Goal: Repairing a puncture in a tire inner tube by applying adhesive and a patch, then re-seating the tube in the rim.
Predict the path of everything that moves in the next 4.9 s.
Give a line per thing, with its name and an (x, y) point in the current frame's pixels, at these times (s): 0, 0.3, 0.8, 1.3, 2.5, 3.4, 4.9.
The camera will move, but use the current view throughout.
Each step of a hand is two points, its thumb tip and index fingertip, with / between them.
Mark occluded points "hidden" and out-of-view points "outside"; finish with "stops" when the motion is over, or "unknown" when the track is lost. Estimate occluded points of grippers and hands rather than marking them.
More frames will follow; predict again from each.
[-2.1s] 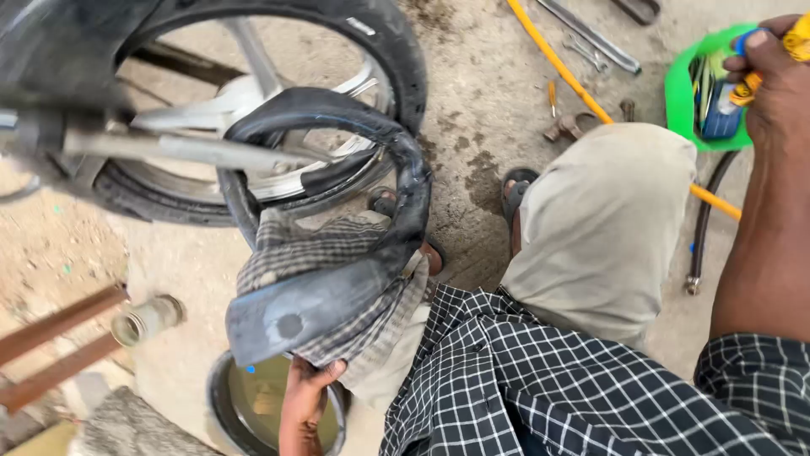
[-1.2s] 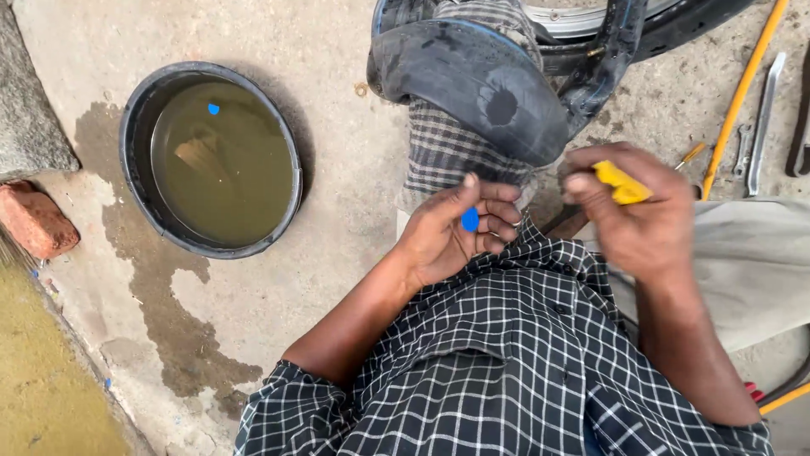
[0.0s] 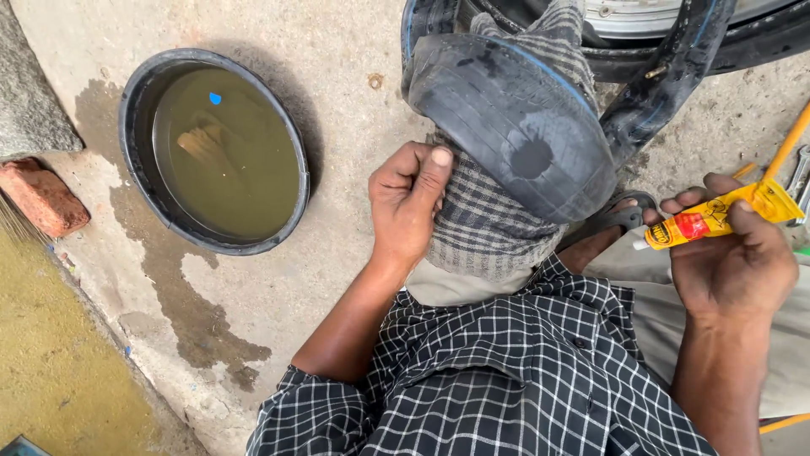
yellow adhesive tube: (718, 217) (737, 214) (661, 195) (642, 174) (661, 158) (612, 119) (600, 99)
small white cap: (639, 246) (635, 233) (555, 214) (530, 186) (541, 172) (496, 140) (498, 123)
left hand: (440, 154)/(447, 178) (435, 186)/(415, 170) (548, 238)/(545, 205) (531, 202)/(526, 178) (541, 200)/(536, 165) (495, 155)/(496, 130) (489, 135)/(495, 117)
right hand: (745, 205)/(716, 181) (783, 212)/(743, 187) (694, 197)/(667, 181) (666, 172)/(646, 164) (668, 163)/(649, 154) (621, 126)/(601, 111) (622, 103)/(594, 87)

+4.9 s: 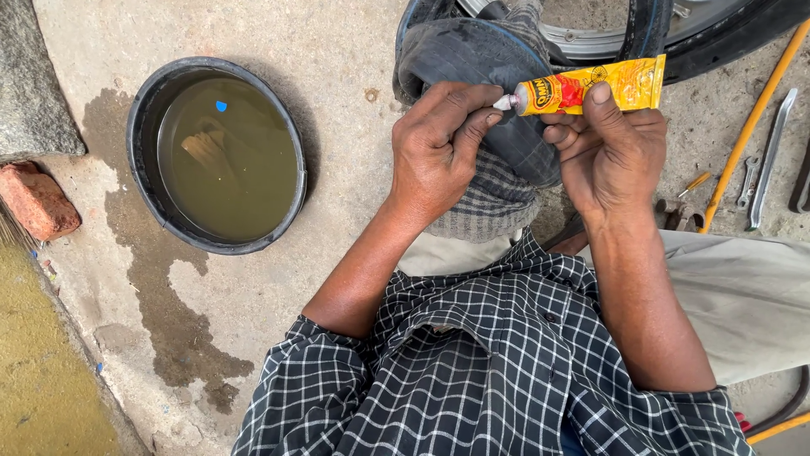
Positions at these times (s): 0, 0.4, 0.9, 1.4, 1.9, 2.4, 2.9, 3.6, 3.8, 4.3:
yellow adhesive tube: (589, 89) (595, 90) (596, 90) (594, 89) (581, 91) (578, 93) (655, 76) (605, 95) (611, 95) (673, 95)
small white cap: (502, 103) (496, 105) (492, 112) (489, 109) (485, 107) (484, 110) (485, 112) (494, 113) (502, 111) (552, 102)
left hand: (494, 114)/(500, 96) (486, 110)/(494, 90) (483, 115)/(492, 98) (482, 113)/(488, 96) (477, 114)/(484, 94) (477, 115)/(481, 96) (477, 117)/(483, 102) (488, 119)/(493, 110) (496, 119)/(500, 106) (542, 125)/(549, 99)
right hand: (607, 90)/(583, 80) (609, 91)/(586, 84) (596, 92)/(584, 94) (588, 88)/(581, 101) (565, 92)/(573, 98) (569, 98)/(575, 95) (648, 91)/(655, 72) (612, 95)/(591, 99) (618, 96)/(600, 98) (690, 101)/(668, 89)

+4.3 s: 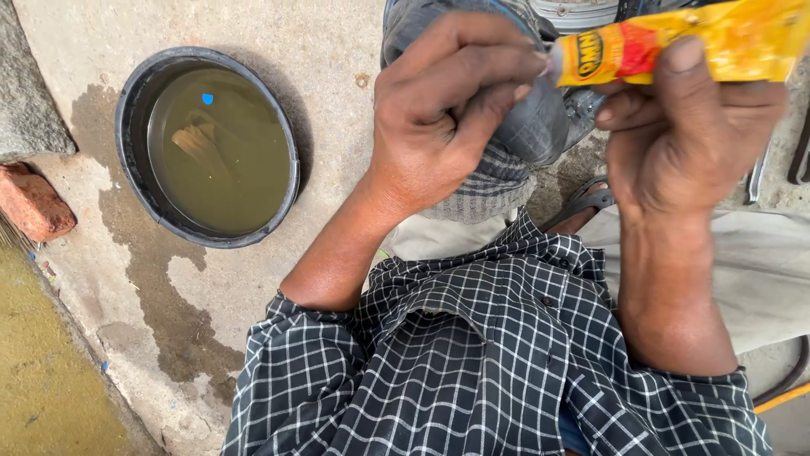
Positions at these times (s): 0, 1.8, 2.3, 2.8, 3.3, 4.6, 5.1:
black rubber inner tube: (532, 117) (499, 96) (484, 75) (527, 35) (481, 14) stops
round tire patch: hidden (408, 117) (393, 86) hidden hidden hidden hidden
blue patch backing film: hidden (408, 117) (393, 86) hidden hidden hidden hidden
left hand: (530, 88)/(535, 58) (394, 42)/(411, 82) (392, 18)/(398, 53) (456, 12)/(460, 54) (422, 6)/(434, 55) stops

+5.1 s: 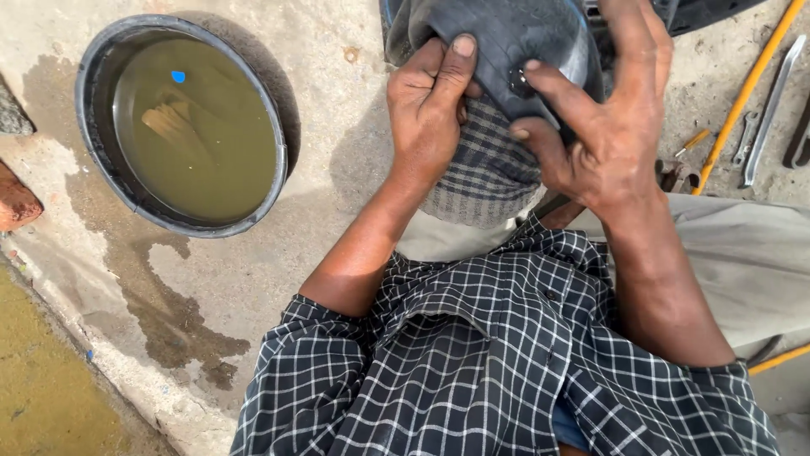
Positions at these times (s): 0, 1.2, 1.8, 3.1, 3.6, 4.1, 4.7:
black rubber inner tube: (525, 53) (534, 51) (539, 63) (531, 57) (538, 56) (543, 57) (538, 53)

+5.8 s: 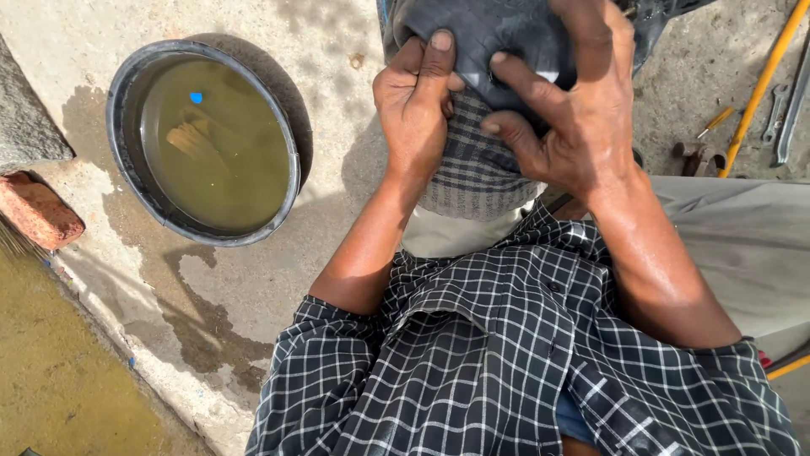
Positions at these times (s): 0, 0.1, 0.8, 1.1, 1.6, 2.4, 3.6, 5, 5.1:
black rubber inner tube: (508, 38) (506, 36) (504, 37) (505, 37) (508, 42) (511, 35) (517, 45) (496, 64) (485, 54)
round tire patch: hidden hidden hidden hidden hidden hidden hidden (409, 75) (395, 65)
blue patch backing film: hidden hidden hidden hidden hidden hidden hidden (409, 75) (395, 65)
left hand: (442, 41)/(454, 80) (443, 41)/(453, 81) (442, 44)/(452, 85) (442, 42)/(452, 81) (443, 41)/(454, 82) (443, 41)/(455, 83) (446, 41)/(455, 84) outside/(419, 31) outside/(403, 24)
right hand: (484, 130)/(504, 69) (492, 129)/(509, 69) (474, 126)/(498, 71) (490, 125)/(513, 72) (488, 131)/(513, 71) (483, 137)/(507, 81) (488, 143)/(515, 88) (445, 158)/(462, 136) (434, 173)/(447, 161)

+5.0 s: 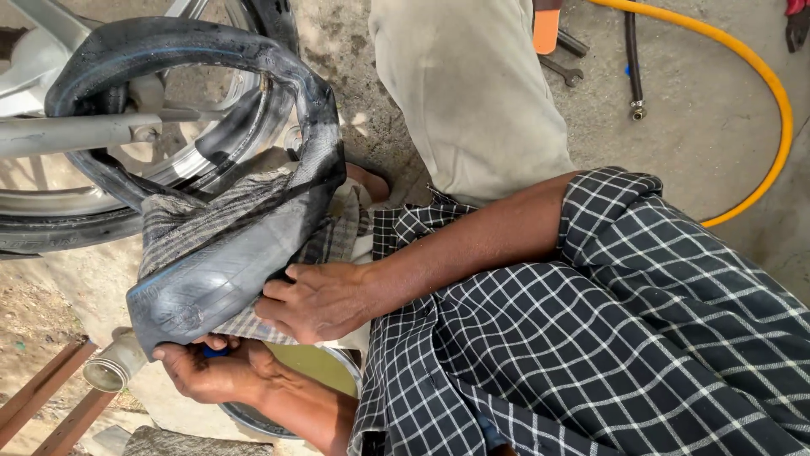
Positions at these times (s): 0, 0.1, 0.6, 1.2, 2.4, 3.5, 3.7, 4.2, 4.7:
black rubber inner tube: (240, 263) (234, 267) (217, 278) (150, 337) stops
round tire patch: (215, 351) (209, 355) (201, 357) (277, 319) (281, 230) (289, 210) (282, 220) (281, 225) (300, 214)
blue patch backing film: (215, 351) (209, 355) (201, 357) (277, 319) (281, 230) (290, 208) (273, 227) (269, 233) (305, 172)
left hand: (149, 353)/(187, 339) (150, 362)/(184, 345) (152, 360)/(181, 356) (204, 334)/(224, 273) (298, 227)/(296, 214) (308, 217)/(305, 207) (298, 225)/(273, 214) (285, 221)/(266, 216) (286, 220)/(268, 217)
right hand: (289, 333)/(279, 312) (300, 344)/(300, 323) (308, 316)/(285, 298) (276, 321)/(238, 305) (279, 240)/(255, 236) (270, 206)/(244, 163) (260, 223)/(235, 185) (276, 231)/(259, 212) (303, 143)/(287, 141)

